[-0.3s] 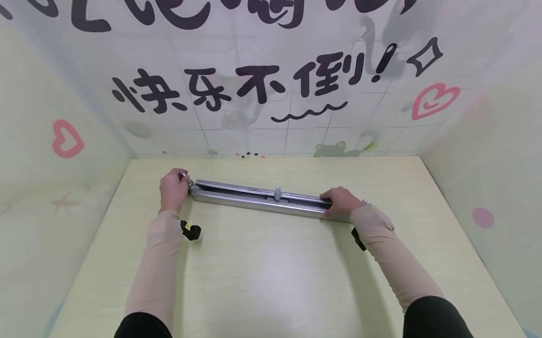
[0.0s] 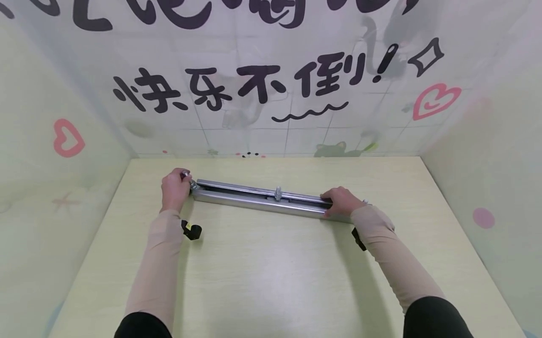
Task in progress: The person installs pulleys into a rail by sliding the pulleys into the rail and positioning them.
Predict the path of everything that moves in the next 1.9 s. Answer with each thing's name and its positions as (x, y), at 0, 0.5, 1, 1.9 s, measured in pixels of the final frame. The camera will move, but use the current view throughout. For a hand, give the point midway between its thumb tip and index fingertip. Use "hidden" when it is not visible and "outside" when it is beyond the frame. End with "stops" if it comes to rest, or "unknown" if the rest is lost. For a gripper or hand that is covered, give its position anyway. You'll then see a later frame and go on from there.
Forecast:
small metal pulley: (191, 183) (194, 184) (200, 187) (207, 184)
left hand: (181, 173) (185, 175) (191, 179) (200, 177)

